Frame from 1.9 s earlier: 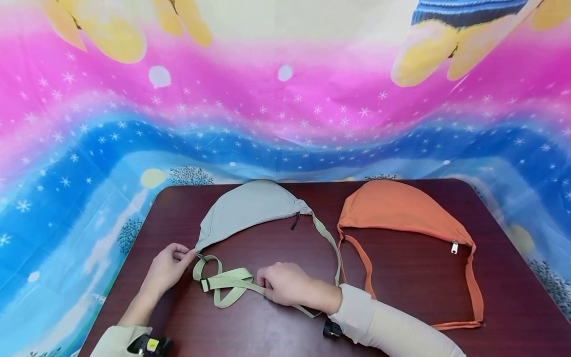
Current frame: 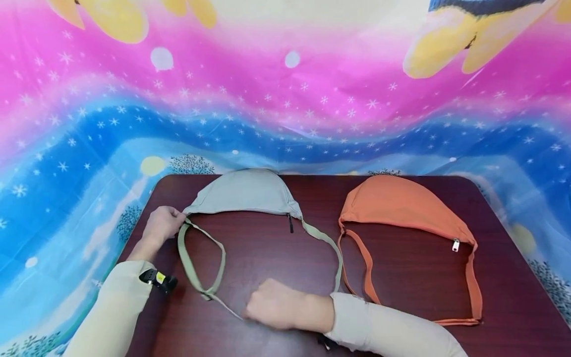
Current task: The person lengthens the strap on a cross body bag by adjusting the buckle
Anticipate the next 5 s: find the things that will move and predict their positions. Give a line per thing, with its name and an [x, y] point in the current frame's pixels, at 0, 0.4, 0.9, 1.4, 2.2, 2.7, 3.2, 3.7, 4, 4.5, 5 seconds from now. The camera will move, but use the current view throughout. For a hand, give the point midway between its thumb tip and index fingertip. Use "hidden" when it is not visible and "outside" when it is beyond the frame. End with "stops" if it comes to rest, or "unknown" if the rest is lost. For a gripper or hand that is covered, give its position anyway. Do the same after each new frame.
left hand: [184, 223] [182, 220] [182, 217] [209, 202] [355, 243] [420, 296] [413, 325] [412, 284] [400, 254] [407, 251] [448, 238]
right hand: [257, 322] [237, 295] [242, 291] [306, 261] [399, 270] [440, 298] [459, 323] [466, 304] [465, 280] [469, 239] [470, 234]

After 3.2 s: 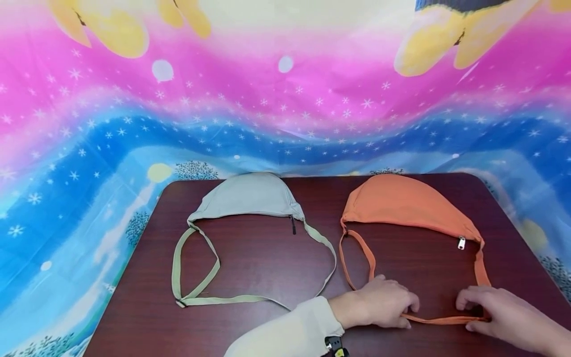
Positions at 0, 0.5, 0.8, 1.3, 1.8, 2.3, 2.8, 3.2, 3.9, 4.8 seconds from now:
left hand: [418, 325] [414, 283] [400, 253] [408, 249] [449, 235] [464, 239] [463, 238] [466, 240] [465, 243] [466, 244]
right hand: [465, 323] [472, 303] [470, 278] [472, 236] [473, 230] [472, 231] [473, 235] [477, 234] stops

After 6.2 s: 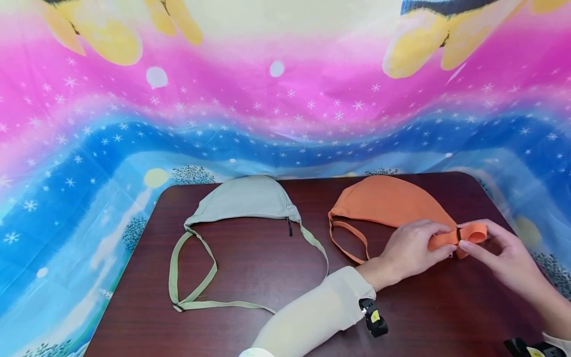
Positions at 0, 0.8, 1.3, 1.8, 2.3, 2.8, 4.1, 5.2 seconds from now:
left hand: [457, 241] [452, 245] [455, 243] [449, 243] [449, 241] [451, 239] [438, 235] [439, 235]
right hand: [465, 236] [468, 234] [462, 237] [471, 231] [465, 234] [461, 235] [460, 234] [447, 237]

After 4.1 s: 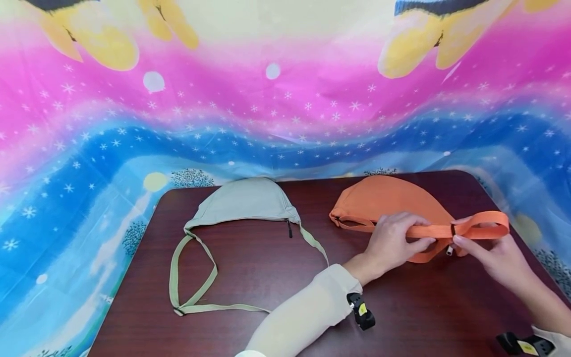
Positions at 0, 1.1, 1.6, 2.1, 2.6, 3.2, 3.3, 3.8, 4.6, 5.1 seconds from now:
left hand: [437, 233] [438, 233] [437, 233] [438, 235] [434, 237] [410, 234] stops
right hand: [458, 233] [446, 236] [465, 224] [451, 236] [453, 240] [456, 243] [453, 244] [440, 227] [432, 243] [438, 243]

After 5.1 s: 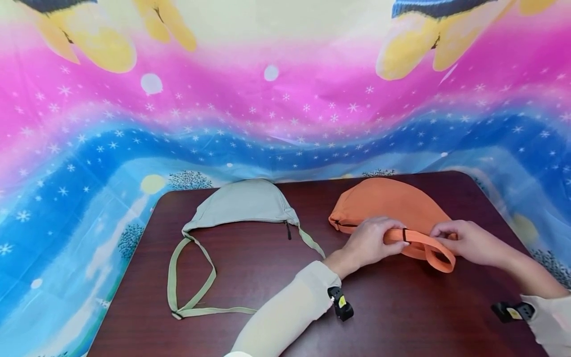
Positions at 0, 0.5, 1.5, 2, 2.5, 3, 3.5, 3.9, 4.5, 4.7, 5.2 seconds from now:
left hand: [411, 238] [411, 238] [405, 234] [398, 232] [390, 232] [385, 230] [387, 230] [390, 230] [392, 229] [394, 229] [397, 227]
right hand: [436, 244] [446, 246] [473, 254] [486, 257] [496, 256] [503, 258] [497, 258] [484, 251] [452, 227] [436, 224] [409, 225]

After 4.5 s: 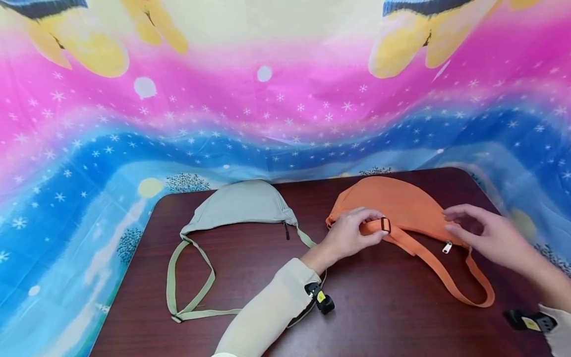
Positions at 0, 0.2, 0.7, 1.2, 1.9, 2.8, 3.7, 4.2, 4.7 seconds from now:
left hand: [389, 227] [391, 227] [394, 225] [395, 224] [393, 226] [385, 222] [386, 222] [380, 221] [378, 217]
right hand: [448, 223] [432, 221] [406, 223] [400, 226] [399, 226] [396, 223] stops

